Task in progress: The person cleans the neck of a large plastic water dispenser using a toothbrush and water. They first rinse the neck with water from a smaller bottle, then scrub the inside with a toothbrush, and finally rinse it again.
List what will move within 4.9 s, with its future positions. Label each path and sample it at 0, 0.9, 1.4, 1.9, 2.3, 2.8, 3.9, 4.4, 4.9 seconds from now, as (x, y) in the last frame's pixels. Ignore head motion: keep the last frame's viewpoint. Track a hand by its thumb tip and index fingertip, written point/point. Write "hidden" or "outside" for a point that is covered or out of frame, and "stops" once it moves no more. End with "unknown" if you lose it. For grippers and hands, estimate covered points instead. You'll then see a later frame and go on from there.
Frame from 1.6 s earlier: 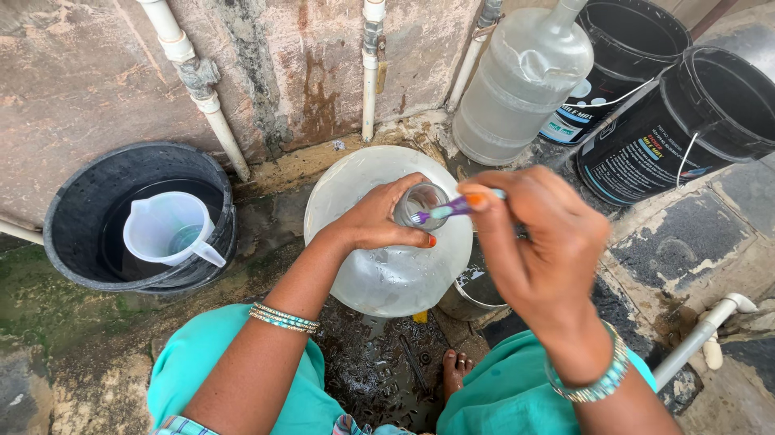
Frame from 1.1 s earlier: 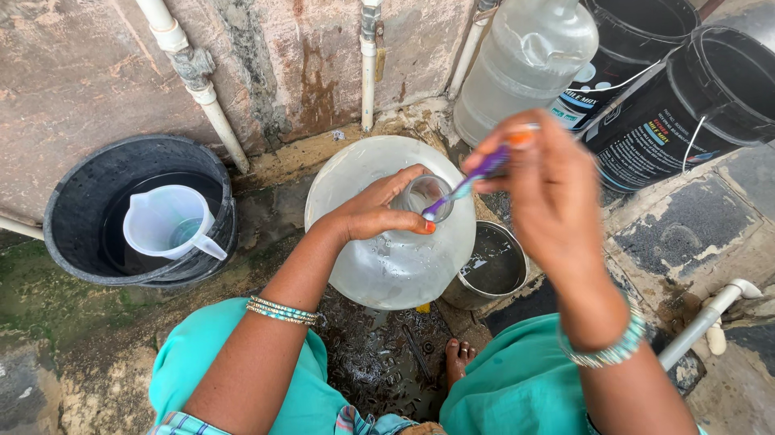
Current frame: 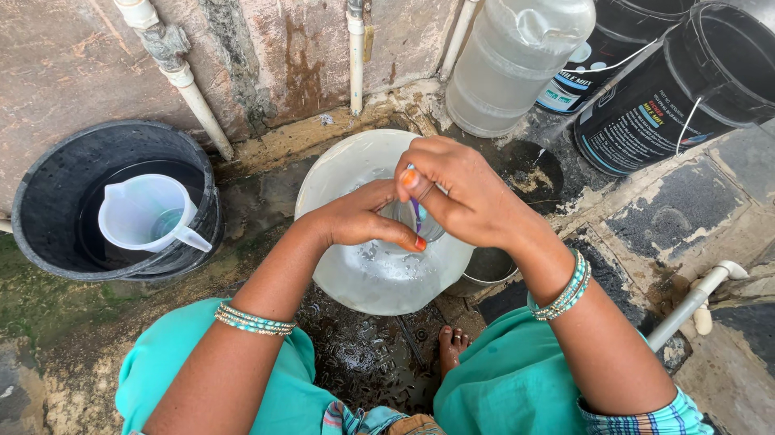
purple and teal toothbrush: (414, 203) (425, 173) (434, 160) (424, 167) (414, 208) (413, 187) (408, 215) (418, 143) (418, 194)
large clear plastic water jug: (385, 226) (380, 217) (386, 210) (380, 211) (385, 221) (389, 216) (386, 228) (377, 197) (377, 224)
left hand: (412, 247)/(432, 204) (416, 221)/(418, 164) (442, 227)/(421, 145) (409, 226)/(417, 150) (403, 246)/(420, 196) (412, 231)/(427, 164) (391, 259)/(407, 207) (422, 184)/(392, 122) (397, 246)/(421, 182)
right hand: (399, 176)/(410, 192) (442, 140)/(424, 148) (441, 124)/(428, 146) (437, 133)/(421, 154) (414, 194)/(410, 196) (411, 155)/(407, 170) (406, 191)/(402, 195) (448, 115)/(424, 127) (422, 164)/(411, 179)

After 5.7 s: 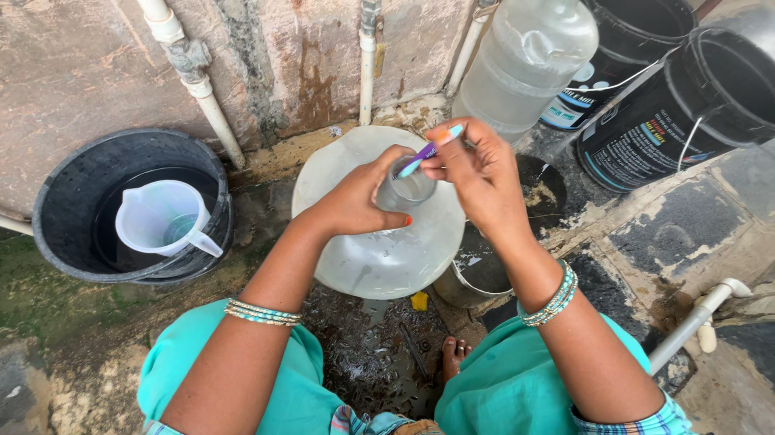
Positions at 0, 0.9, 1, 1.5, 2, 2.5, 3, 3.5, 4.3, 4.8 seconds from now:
purple and teal toothbrush: (426, 152) (402, 189) (400, 193) (414, 173) (465, 180) (479, 172) (464, 170) (478, 173) (425, 180) (411, 183)
left hand: (408, 225)/(415, 158) (410, 248)/(420, 189) (409, 248)/(419, 193) (420, 210)/(400, 154) (427, 224)/(423, 166) (436, 219)/(417, 158) (433, 221)/(415, 160) (435, 226)/(417, 166) (436, 231)/(424, 161) (418, 230)/(418, 170)
right hand: (440, 138)/(429, 138) (418, 214)/(397, 196) (411, 206)/(401, 192) (417, 154)/(414, 161) (491, 162)/(487, 165) (516, 155)/(504, 160) (494, 150)/(484, 152) (511, 148)/(493, 159) (428, 166)/(418, 166) (412, 167)/(408, 172)

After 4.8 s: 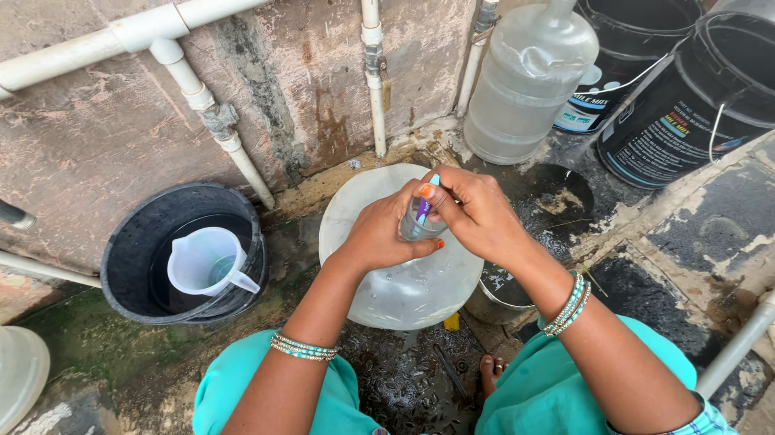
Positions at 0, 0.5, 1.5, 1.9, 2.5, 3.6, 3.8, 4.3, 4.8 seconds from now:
purple and teal toothbrush: (425, 204) (439, 193) (445, 203) (450, 199) (454, 197) (457, 194) (506, 188) (515, 181) (508, 184)
left hand: (439, 249)/(432, 191) (427, 248)/(424, 199) (446, 253)/(444, 195) (452, 250)/(449, 192) (413, 268)/(446, 197) (430, 280)/(440, 187) (431, 284)/(445, 190) (438, 266)/(441, 187) (437, 264)/(444, 192)
right hand: (423, 189)/(421, 194) (449, 168)/(437, 179) (447, 177)/(441, 192) (454, 174)/(451, 190) (462, 165)/(458, 181) (459, 158)/(455, 178) (532, 137)/(509, 166) (547, 140)/(523, 170) (542, 137)/(518, 166)

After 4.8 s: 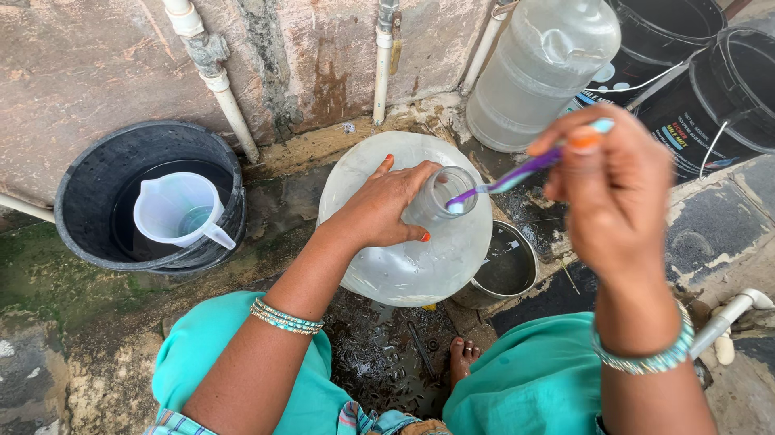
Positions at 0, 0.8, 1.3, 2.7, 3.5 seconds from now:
purple and teal toothbrush: (521, 173) (440, 188) (523, 174) (438, 187) (457, 183)
left hand: (424, 244)/(442, 171) (429, 235)/(430, 173) (409, 268)/(438, 168) (397, 252)/(419, 167) (408, 251)/(426, 174)
right hand: (568, 128)/(534, 155) (441, 168)/(438, 181) (571, 135)/(533, 159) (445, 162)/(441, 168) (469, 152)/(464, 163)

